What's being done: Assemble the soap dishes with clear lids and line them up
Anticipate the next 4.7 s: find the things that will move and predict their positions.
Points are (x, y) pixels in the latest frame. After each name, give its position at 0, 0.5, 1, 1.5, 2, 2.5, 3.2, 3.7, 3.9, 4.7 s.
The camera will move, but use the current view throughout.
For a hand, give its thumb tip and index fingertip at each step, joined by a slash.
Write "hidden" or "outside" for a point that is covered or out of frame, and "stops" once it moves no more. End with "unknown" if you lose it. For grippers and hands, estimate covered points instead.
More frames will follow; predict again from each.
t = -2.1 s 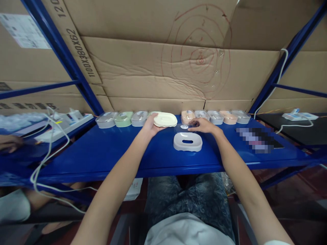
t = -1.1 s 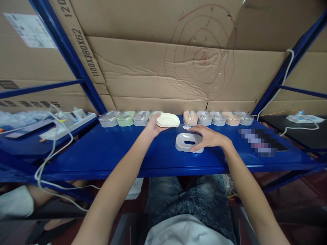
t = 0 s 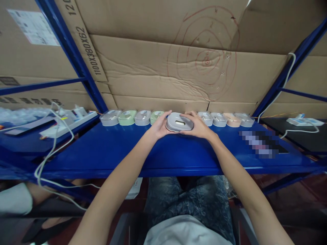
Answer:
gray slotted soap dish: (180, 122) (179, 125) (170, 116) (165, 115) (169, 117) (178, 126) (178, 127) (181, 123) (182, 120) (181, 125)
clear lid with sticker: (189, 130) (189, 130) (189, 130) (183, 132) (200, 115) (180, 123) (179, 124) (182, 121) (182, 117) (181, 123)
left hand: (172, 112)/(178, 115) (176, 123)/(179, 119) (167, 116)/(168, 111) (159, 111)/(159, 108) (160, 109)/(165, 109) (171, 111)/(178, 117) (177, 118)/(177, 119) (178, 117)/(178, 114) (177, 115)/(174, 114) unknown
right hand: (180, 133)/(178, 116) (179, 136)/(176, 118) (185, 122)/(185, 114) (183, 141)/(180, 129) (191, 119)/(193, 111) (180, 130)/(178, 117) (179, 133)/(177, 119) (183, 118)/(184, 118) (184, 116)/(187, 117) (181, 123)/(184, 130)

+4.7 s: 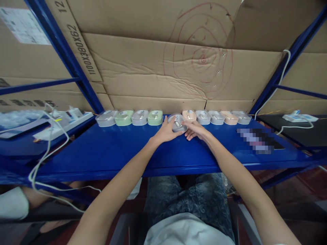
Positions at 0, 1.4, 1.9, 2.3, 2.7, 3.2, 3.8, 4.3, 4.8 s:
gray slotted soap dish: (178, 125) (176, 118) stops
clear lid with sticker: (178, 122) (175, 114) stops
green slotted soap dish: (155, 118) (151, 118) (165, 127) (164, 121) (181, 115) (176, 118) (174, 121) (172, 120) (164, 115)
clear lid with sticker: (155, 114) (151, 114) (166, 122) (164, 117) (183, 113) (178, 117) (177, 119) (184, 118) (194, 111)
right hand: (178, 122)/(182, 129) (184, 123)/(189, 131) (184, 123)/(190, 131) (183, 121)/(187, 129) (182, 113)/(185, 117) (182, 116)/(182, 118) (175, 124)/(178, 114) (183, 114)/(181, 117) (202, 105)/(190, 109)

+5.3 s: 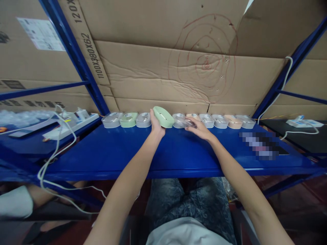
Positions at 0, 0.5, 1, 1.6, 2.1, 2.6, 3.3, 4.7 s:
green slotted soap dish: (163, 117) (160, 117) (166, 117) (183, 122) (193, 115) (189, 144) stops
cream soap dish tray: hidden hidden hidden hidden (176, 118) (163, 113) (172, 114) (159, 140)
clear lid with sticker: (186, 122) (186, 134) stops
left hand: (150, 109)/(160, 109) (146, 110)/(156, 109) (156, 107)/(164, 110) (183, 116)/(179, 113) (172, 107)/(171, 111) (150, 105)/(155, 109) (166, 106)/(164, 110) (157, 151)/(156, 129)
right hand: (185, 128)/(184, 119) (188, 140)/(183, 130) (183, 132)/(183, 123) (183, 126)/(183, 116) (191, 117)/(189, 114) (191, 153)/(184, 141) (187, 155)/(182, 140) (188, 155)/(184, 136)

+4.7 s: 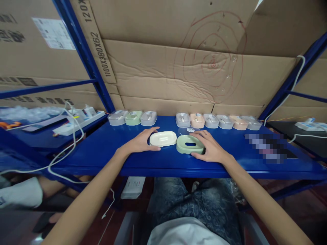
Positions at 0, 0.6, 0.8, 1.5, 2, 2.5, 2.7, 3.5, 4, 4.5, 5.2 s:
green slotted soap dish: (190, 144) (190, 144) (191, 144) (191, 119) (188, 127) (186, 129) (184, 126) (171, 120) (172, 120) (183, 129) (183, 129)
cream soap dish tray: (163, 139) (163, 139) (163, 137) (181, 128) (181, 134) hidden hidden hidden hidden hidden hidden
clear lid with sticker: (190, 131) (190, 131) (190, 131) (190, 131) hidden hidden hidden (189, 134) (201, 120) (186, 126) (184, 126)
left hand: (161, 150)/(160, 128) (162, 148)/(162, 129) (163, 146)/(162, 127) (188, 133)/(188, 116) (183, 125)/(185, 122) (181, 130)/(182, 122) (180, 127)/(180, 121) (166, 115)/(168, 114) (164, 113)/(169, 114) (178, 119)/(182, 121) (180, 123)/(183, 122)
right hand: (191, 154)/(188, 135) (191, 155)/(189, 134) (191, 155)/(188, 134) (191, 127)/(192, 114) (188, 135)/(186, 124) (187, 135)/(185, 123) (191, 124)/(189, 116) (189, 141)/(187, 128) (194, 126)/(197, 116) (183, 135)/(185, 118) (186, 128)/(188, 119)

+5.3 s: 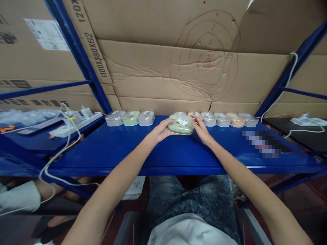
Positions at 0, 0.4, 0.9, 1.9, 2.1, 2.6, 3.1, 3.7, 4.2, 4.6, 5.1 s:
green slotted soap dish: (181, 125) (181, 124) (178, 118) (172, 127) (169, 124) (166, 120) stops
clear lid with sticker: (181, 122) (181, 121) (179, 117) (172, 124) (169, 120) (167, 116) stops
gray slotted soap dish: (146, 119) (146, 119) (146, 119) (146, 119) (146, 119) (146, 119) (146, 119) (145, 121) (153, 129) (165, 115) (184, 126)
clear lid with sticker: (146, 115) (146, 115) (146, 115) (146, 115) (146, 115) (146, 115) (146, 115) (145, 115) (154, 124) (165, 112) (184, 122)
left hand: (177, 121)/(180, 118) (177, 120)/(178, 116) (172, 115)/(169, 114) (175, 130)/(171, 124) (170, 128)/(169, 122) (169, 128)/(169, 117) (168, 124)/(164, 113) (158, 116)/(153, 115) (161, 128)/(153, 120) (168, 120)/(163, 107) (184, 136)/(185, 113)
right hand: (188, 120)/(188, 117) (188, 121)/(191, 122) (184, 122)/(187, 125) (187, 119)/(187, 127) (187, 119)/(187, 127) (186, 121)/(187, 129) (185, 121)/(186, 129) (185, 121)/(186, 129) (185, 121)/(187, 129) (184, 123)/(186, 129) (186, 123)/(189, 124)

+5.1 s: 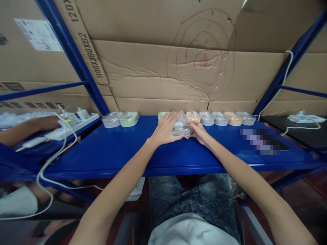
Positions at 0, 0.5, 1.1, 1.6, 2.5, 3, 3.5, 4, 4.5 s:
gray slotted soap dish: (181, 126) (180, 126) (182, 128) (161, 108) (173, 119) (182, 124) (182, 125) (182, 123) (199, 109)
cream soap dish tray: hidden hidden hidden hidden hidden hidden hidden (185, 131) (170, 117)
clear lid with sticker: (181, 122) (180, 122) (182, 124) (200, 116) (184, 132) stops
left hand: (183, 135)/(182, 112) (181, 134)/(177, 117) (180, 136)/(180, 120) (162, 115)/(157, 110) (174, 126)/(169, 115) (181, 132)/(178, 120) (181, 131)/(177, 120) (181, 133)/(179, 119) (170, 120)/(167, 114)
right hand: (184, 123)/(187, 124) (187, 119)/(188, 121) (185, 124)/(186, 119) (196, 118)/(200, 118) (190, 124)/(191, 121) (184, 130)/(186, 118) (184, 127)/(185, 120) (187, 121)/(187, 121) (209, 106)/(201, 112)

